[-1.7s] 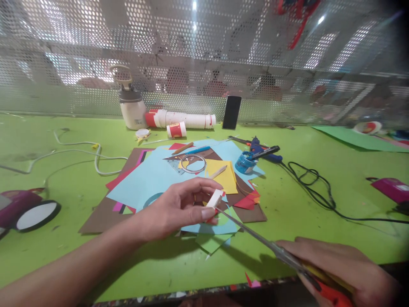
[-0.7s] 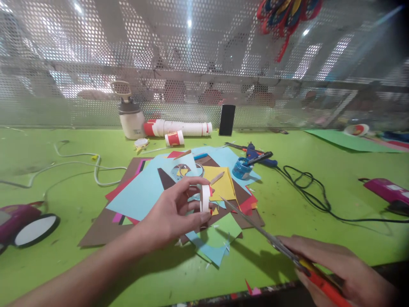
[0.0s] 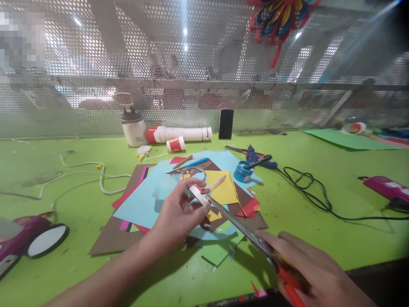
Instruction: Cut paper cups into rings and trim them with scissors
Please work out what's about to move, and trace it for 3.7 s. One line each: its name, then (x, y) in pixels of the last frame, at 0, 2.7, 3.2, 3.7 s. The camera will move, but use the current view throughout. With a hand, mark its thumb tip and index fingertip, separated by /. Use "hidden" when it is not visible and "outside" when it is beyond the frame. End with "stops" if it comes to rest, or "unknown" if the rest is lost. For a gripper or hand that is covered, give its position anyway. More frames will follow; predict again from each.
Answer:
left hand: (213, 203)/(203, 186) (216, 211)/(207, 183) stops

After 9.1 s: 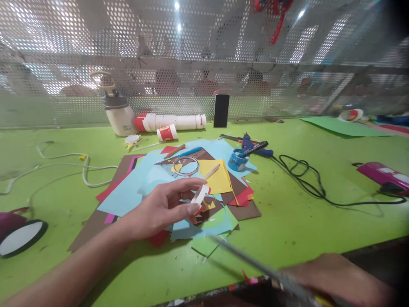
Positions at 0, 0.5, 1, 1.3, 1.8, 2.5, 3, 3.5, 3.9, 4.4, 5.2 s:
white paper cup bottom with red trim: (200, 198) (198, 195) (195, 191) (186, 186) (176, 185) (174, 175) (172, 187) (175, 183) (164, 192) (81, 251) (98, 220)
large scissors with red and yellow handles: hidden (291, 204) (284, 192) (288, 200) (274, 194) (271, 190) stops
left hand: (202, 209)/(209, 189) (202, 208)/(202, 182) (193, 194)/(200, 172) (177, 175)/(196, 164) (171, 167)/(193, 173) (164, 160)/(180, 143) (168, 171)/(186, 170) (164, 169)/(187, 162) (153, 176)/(174, 164) (74, 231)/(103, 192) (88, 206)/(108, 190)

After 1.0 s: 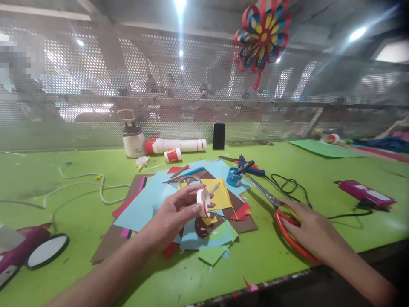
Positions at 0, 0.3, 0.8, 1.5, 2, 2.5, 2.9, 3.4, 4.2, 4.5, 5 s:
white paper cup bottom with red trim: (203, 202) (196, 198) (189, 196) (188, 187) (188, 196) (188, 194) (181, 200) (127, 239) (130, 223) (129, 222) (68, 226)
large scissors with red and yellow handles: (279, 207) (283, 215) (270, 210) (267, 205) stops
left hand: (202, 203)/(206, 187) (188, 189)/(203, 181) (184, 183)/(201, 188) (180, 178)/(190, 165) (183, 186)/(197, 185) (179, 185)/(196, 179) (172, 190)/(187, 181) (118, 230)/(134, 202) (120, 215)/(134, 202) (116, 214)/(132, 207) (66, 212)/(86, 203)
right hand: (283, 215)/(280, 203) (288, 222)/(288, 212) (270, 215)/(270, 205) (225, 214)/(225, 211) (212, 201)/(212, 201) (215, 204)/(214, 205) (209, 212)/(209, 207) (207, 216)/(206, 211) (212, 228)/(209, 235) (212, 232)/(209, 237) (212, 232)/(209, 238)

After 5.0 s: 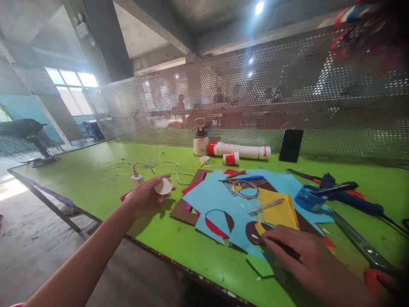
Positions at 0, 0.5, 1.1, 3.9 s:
white paper cup bottom with red trim: (163, 187) (174, 191) stops
left hand: (163, 178)/(171, 177) (179, 181)/(177, 176) (180, 170)/(180, 169) (249, 219)/(251, 218)
right hand: (266, 242)/(261, 248) (265, 242)/(260, 247) (266, 242)/(261, 250) (268, 142)/(272, 144)

